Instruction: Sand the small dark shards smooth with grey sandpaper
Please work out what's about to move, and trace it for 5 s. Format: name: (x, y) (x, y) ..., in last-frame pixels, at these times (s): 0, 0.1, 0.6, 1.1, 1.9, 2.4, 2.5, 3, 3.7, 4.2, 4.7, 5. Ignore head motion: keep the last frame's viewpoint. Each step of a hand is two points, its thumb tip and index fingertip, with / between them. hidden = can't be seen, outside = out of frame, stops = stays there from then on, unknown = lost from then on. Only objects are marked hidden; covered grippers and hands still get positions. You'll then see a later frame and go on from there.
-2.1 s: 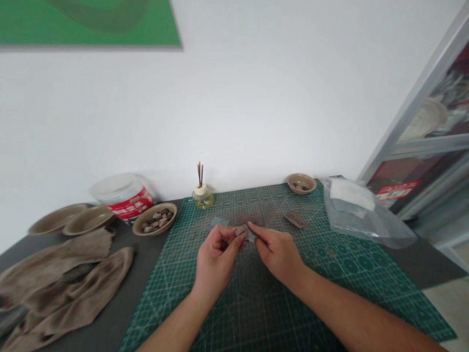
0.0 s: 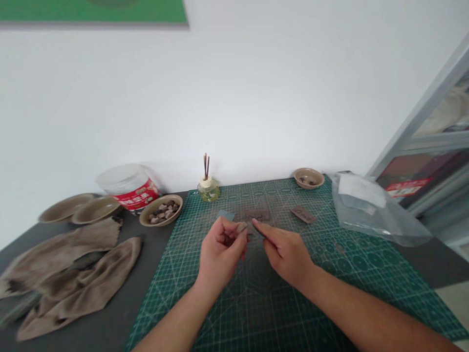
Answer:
grey sandpaper piece: (256, 230) (258, 225) (253, 232) (255, 228) (255, 257) (250, 260) stops
small dark shard: (243, 228) (244, 227) (247, 228) (250, 229) (252, 229) (253, 251) (252, 256) (253, 256) (256, 254) (251, 262) (253, 251) (257, 262)
left hand: (249, 232)/(239, 237) (250, 232)/(243, 236) (252, 237)/(251, 239) (254, 236)/(250, 235) (249, 235)/(250, 230) (244, 247)/(250, 247) (243, 248)/(250, 249) (244, 249)/(248, 251) (244, 250)/(248, 250) (243, 249)/(249, 250) (244, 250)/(248, 251) (244, 256)/(249, 250)
right hand: (267, 240)/(252, 222) (269, 237)/(254, 218) (265, 242)/(250, 224) (267, 242)/(252, 222) (259, 242)/(255, 224) (259, 261)/(252, 251) (257, 265)/(249, 257) (255, 262)/(250, 259) (256, 263)/(253, 259) (257, 265)/(253, 261) (257, 262)/(253, 257) (262, 272)/(254, 268)

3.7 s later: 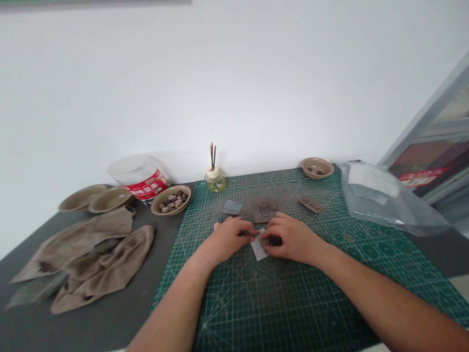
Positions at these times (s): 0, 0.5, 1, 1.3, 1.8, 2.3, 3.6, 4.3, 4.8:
small dark shard: (264, 242) (260, 248) (261, 239) (265, 249) (262, 239) (258, 237) (258, 244) (259, 232) (249, 216)
left hand: (252, 238)/(256, 237) (251, 237)/(257, 237) (252, 237)/(256, 239) (252, 243)/(257, 238) (258, 257)/(256, 238) (258, 258)/(257, 237) (259, 260)/(257, 237) (257, 242)/(263, 230) (250, 221)/(249, 220)
right hand: (264, 250)/(261, 246) (265, 252)/(261, 248) (265, 249)/(261, 245) (271, 259)/(262, 254) (263, 249)/(259, 243) (261, 247)/(260, 242) (262, 250)/(260, 243) (262, 240)/(262, 233) (262, 255)/(259, 224)

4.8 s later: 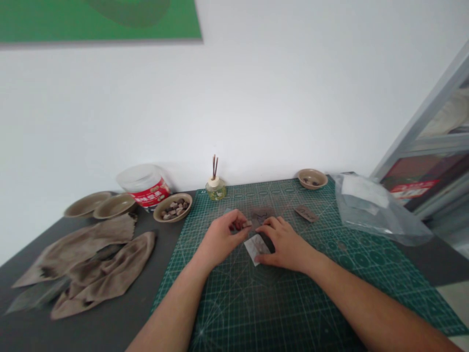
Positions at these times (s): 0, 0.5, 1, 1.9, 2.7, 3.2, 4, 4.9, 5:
grey sandpaper piece: (256, 248) (266, 234) (269, 230) (268, 230) (267, 229) (274, 221) (265, 230) stops
small dark shard: (248, 224) (244, 220) (247, 223) (260, 231) (261, 231) (261, 228) (257, 230) stops
left hand: (248, 229)/(247, 228) (245, 225)/(243, 222) (247, 228)/(245, 224) (258, 237)/(258, 238) (261, 237)/(260, 240) (262, 234)/(260, 232) (261, 237)/(260, 231) (261, 238)/(259, 237) (260, 237)/(257, 236)
right hand: (259, 263)/(257, 233) (262, 241)/(268, 237) (266, 236)/(267, 235) (264, 229)/(261, 230) (265, 229)/(263, 230) (272, 220)/(270, 222) (264, 232)/(259, 228) (267, 234)/(259, 229) (267, 235)/(260, 231)

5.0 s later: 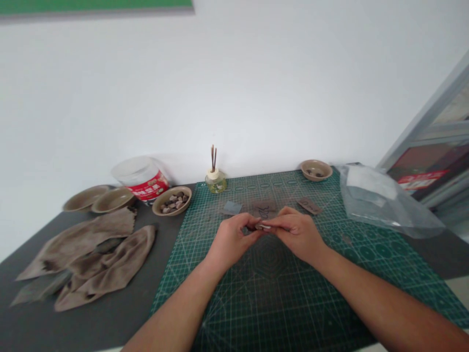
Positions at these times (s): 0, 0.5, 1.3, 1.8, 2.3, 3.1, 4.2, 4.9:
grey sandpaper piece: (265, 227) (283, 206) (264, 221) (267, 219) (264, 223) (266, 219) stops
small dark shard: (259, 227) (256, 213) stops
left hand: (262, 230)/(259, 229) (258, 220)/(258, 213) (260, 227)/(261, 224) (262, 225)/(257, 226) (261, 225)/(256, 229) (259, 220)/(254, 221) (261, 224)/(258, 229) (261, 222)/(257, 223)
right hand: (270, 229)/(262, 225) (278, 209)/(283, 199) (269, 227)/(257, 219) (275, 225)/(262, 212) (274, 228)/(257, 216) stops

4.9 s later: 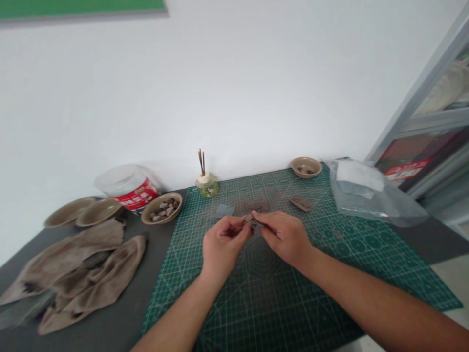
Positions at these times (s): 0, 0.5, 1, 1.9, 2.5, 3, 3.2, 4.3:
grey sandpaper piece: (257, 221) (258, 247) stops
small dark shard: (248, 218) (243, 217) (256, 228) (261, 240) (260, 241) (266, 247) (258, 242) (259, 242)
left hand: (251, 224)/(248, 226) (247, 220)/(241, 227) (253, 227)/(251, 234) (250, 243)/(254, 240) stops
right hand: (262, 227)/(250, 218) (261, 227)/(257, 213) (259, 237)/(254, 228) (264, 247)/(261, 245) (264, 251)/(261, 249) (267, 253)/(261, 249) (266, 249)/(261, 246) (264, 247)/(261, 242)

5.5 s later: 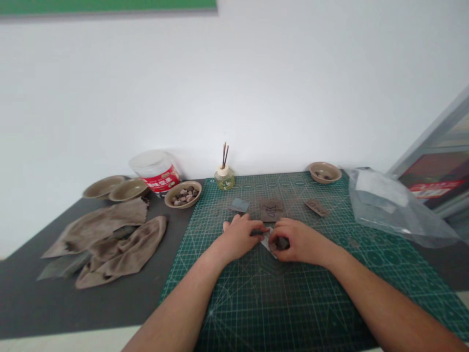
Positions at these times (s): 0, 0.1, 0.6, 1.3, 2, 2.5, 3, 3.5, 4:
grey sandpaper piece: (269, 243) (274, 243) (275, 243) (273, 235) (254, 211) (209, 216) (213, 213) hidden hidden
small dark shard: (273, 245) (279, 237) (276, 230) (285, 220) (284, 223) (281, 225) (281, 226) (237, 213) (176, 214)
left hand: (264, 237)/(268, 232) (264, 237)/(268, 232) (264, 237)/(269, 232) (268, 241)/(270, 237) (247, 217)/(252, 215) (203, 224)/(212, 212) (214, 219)/(218, 214) (244, 222)/(239, 218) (183, 221)/(175, 212)
right hand: (278, 249)/(274, 245) (280, 247)/(275, 242) (281, 230)/(279, 224) (289, 227)/(282, 221) (287, 231)/(282, 226) (286, 234)/(280, 229) (284, 233)/(279, 228) (237, 216)/(245, 206) (212, 158)/(223, 155)

